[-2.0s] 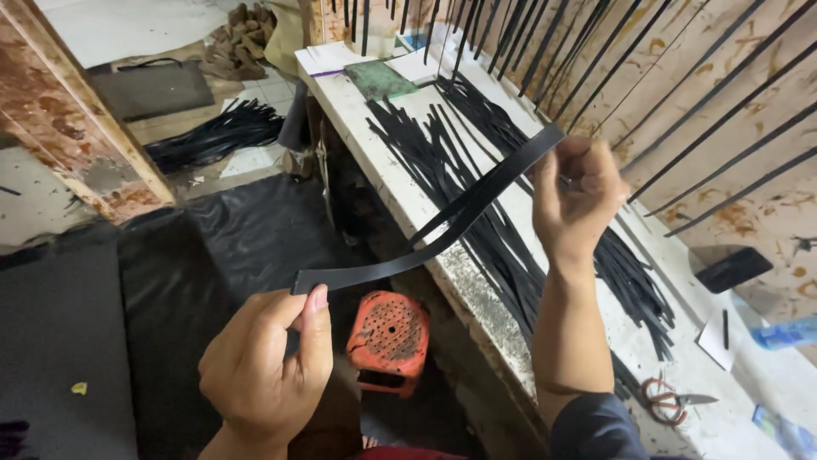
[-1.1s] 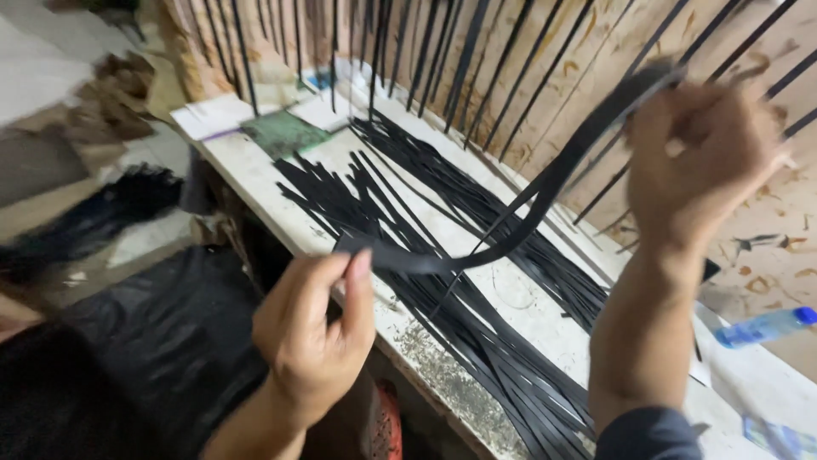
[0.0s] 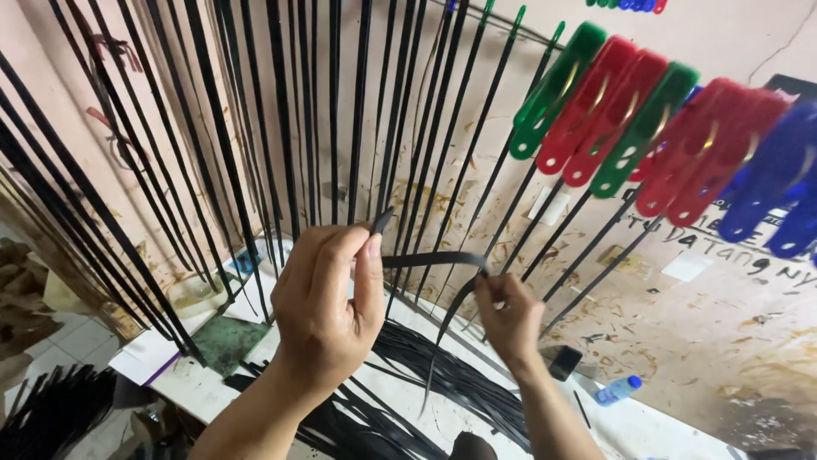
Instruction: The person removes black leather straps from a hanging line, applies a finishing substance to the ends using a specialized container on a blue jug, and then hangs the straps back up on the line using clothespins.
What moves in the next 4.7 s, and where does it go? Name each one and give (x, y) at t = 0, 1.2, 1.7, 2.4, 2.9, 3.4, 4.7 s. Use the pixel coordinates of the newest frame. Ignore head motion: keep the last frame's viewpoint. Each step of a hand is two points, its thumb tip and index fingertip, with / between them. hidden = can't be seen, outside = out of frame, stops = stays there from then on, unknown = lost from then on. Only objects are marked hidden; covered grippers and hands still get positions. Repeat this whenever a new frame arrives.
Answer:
black leather strap: (467, 261) (329, 399) (344, 400) (331, 360) (341, 341) (355, 331) (271, 267)
green clothespin: (557, 89) (557, 89) (477, 59) outside (458, 44) (455, 52) outside
left hand: (372, 242)/(368, 238) (391, 198)/(406, 194) (401, 202)/(412, 202) (408, 156)/(418, 160) (422, 126)/(433, 136) (429, 106)/(441, 115) (230, 156)/(270, 133)
right hand: (482, 283)/(480, 293) (502, 200)/(566, 142) (479, 1)/(480, 15) (444, 30)/outside outside outside outside

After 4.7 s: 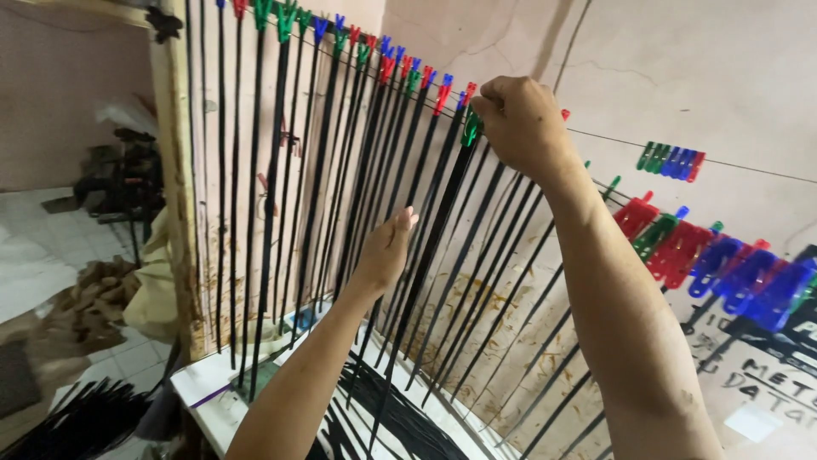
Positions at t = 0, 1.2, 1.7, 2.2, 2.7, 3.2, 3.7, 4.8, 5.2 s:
black leather strap: (416, 284) (325, 225) (306, 203) (290, 196) (285, 190) (295, 191) hidden hidden hidden
green clothespin: (471, 129) (351, 69) (321, 58) (305, 48) (302, 40) (314, 39) hidden hidden hidden
left hand: (406, 214)/(415, 209) (295, 188)/(322, 200) (277, 191)/(301, 203) (268, 195)/(287, 205) (270, 205)/(281, 208) (334, 247)/(338, 216) (410, 368)/(408, 335) outside outside
right hand: (474, 97)/(482, 122) (353, 39)/(373, 59) (317, 24)/(320, 14) (304, 22)/(308, 15) (315, 26)/outside (344, 188)/(337, 147) (426, 353)/(426, 324) outside outside

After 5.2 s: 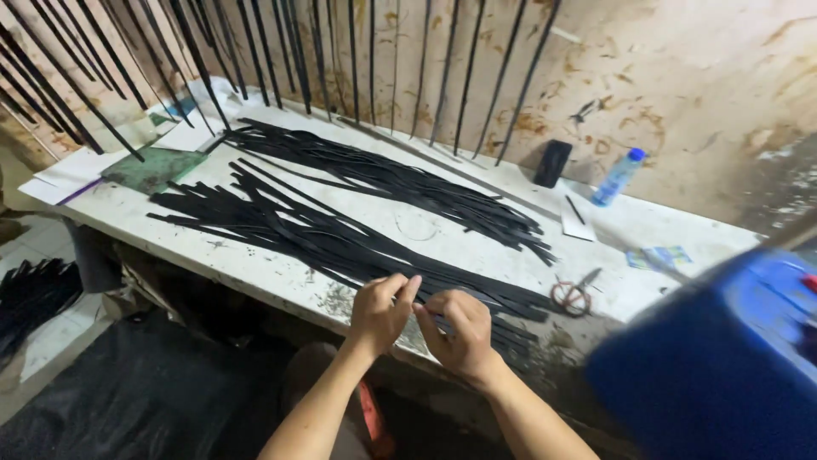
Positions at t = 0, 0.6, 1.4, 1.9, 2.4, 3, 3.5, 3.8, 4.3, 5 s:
black leather strap: hidden hidden hidden hidden hidden (434, 330) (508, 256) (518, 246) (528, 256) (572, 289)
left hand: (421, 283)/(411, 295) (461, 346)/(465, 341) (445, 275)/(458, 270) (465, 260)/(472, 255) (469, 256)/(474, 252) (480, 255)/(483, 250) (512, 241)/(505, 249) (518, 242)/(521, 240) (516, 251)/(523, 250) (554, 274)/(564, 273)
right hand: (420, 303)/(426, 313) (502, 386)/(504, 382) (494, 273)/(493, 275) (458, 302)/(461, 302) (429, 325)/(437, 317) (436, 321)/(440, 320) (514, 264)/(514, 259) (524, 258)/(524, 246) (536, 268)/(542, 258) (594, 314)/(602, 305)

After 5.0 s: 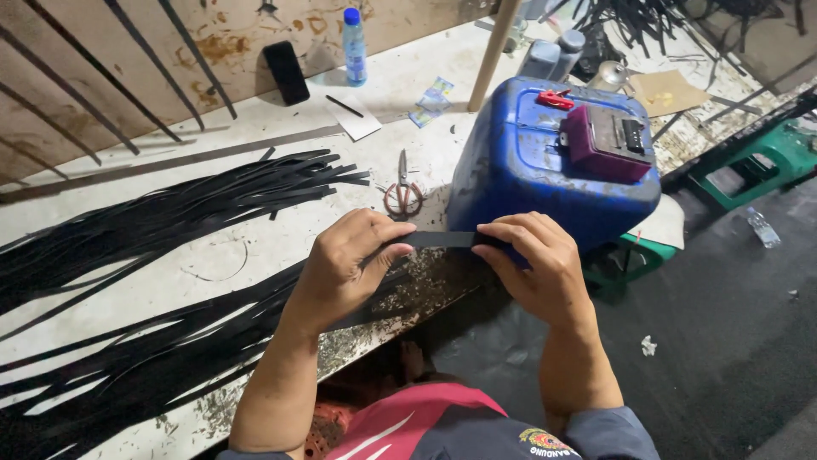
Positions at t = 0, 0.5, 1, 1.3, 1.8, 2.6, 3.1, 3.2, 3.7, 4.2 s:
black leather strap: (440, 239) (496, 190) (450, 187) (467, 209) (493, 192) (524, 176) (563, 144) (583, 144) (602, 110) (617, 118)
left hand: (412, 243)/(420, 231) (484, 208)/(480, 196) (414, 179)/(398, 184) (458, 209)/(452, 200) (465, 190)/(469, 190) (504, 164)/(509, 167) (539, 129)/(543, 125) (572, 133)/(574, 131) (573, 94)/(573, 99) (602, 110)/(607, 109)
right hand: (478, 243)/(479, 229) (534, 187)/(559, 158) (478, 201)/(467, 192) (484, 207)/(473, 204) (530, 202)/(518, 201) (545, 182)/(528, 184) (601, 162)/(585, 169) (594, 153)/(585, 163) (646, 127)/(643, 140) (635, 124)/(633, 129)

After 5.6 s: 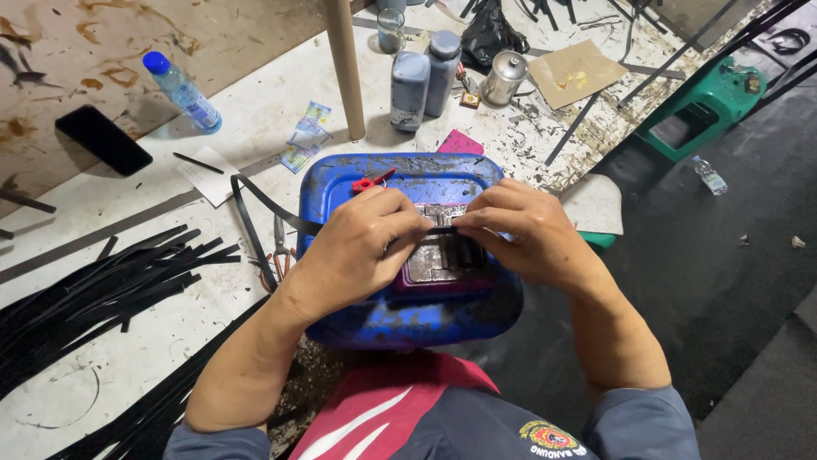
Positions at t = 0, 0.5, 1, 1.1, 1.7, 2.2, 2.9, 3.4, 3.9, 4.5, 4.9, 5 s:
black leather strap: (442, 230) (446, 229) (472, 225) (475, 224) (483, 227) (483, 229) (481, 228) (487, 226) (489, 226) (477, 225) stops
left hand: (422, 232)/(427, 236) (426, 232)/(428, 238) (449, 230)/(451, 238) (451, 229)/(455, 238) (459, 230)/(456, 241) (457, 229)/(461, 237) (458, 230)/(460, 237) (455, 227)/(460, 233) stops
right hand: (460, 226)/(459, 230) (463, 227)/(464, 229) (488, 227)/(489, 229) (489, 225)/(489, 228) (503, 224)/(505, 229) (499, 228)/(499, 231) (499, 229)/(504, 233) (514, 232)/(519, 235) (516, 232)/(518, 234) (495, 224)/(492, 228) stops

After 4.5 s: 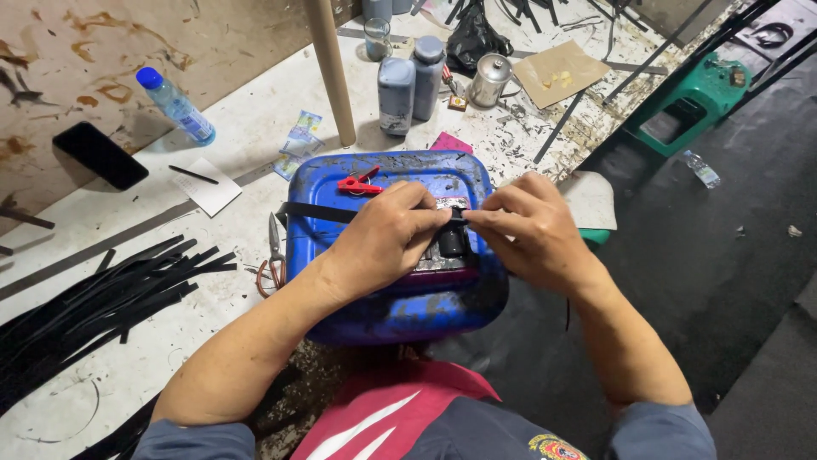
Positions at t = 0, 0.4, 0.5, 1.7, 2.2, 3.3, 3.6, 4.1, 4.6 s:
right hand: (475, 218)/(472, 222) (471, 220)/(468, 223) (469, 218)/(469, 224) (467, 233)/(455, 208) (454, 282)/(476, 299) (470, 220)/(469, 194) (467, 214)/(467, 211) (476, 219)/(483, 224) (465, 216)/(470, 222)

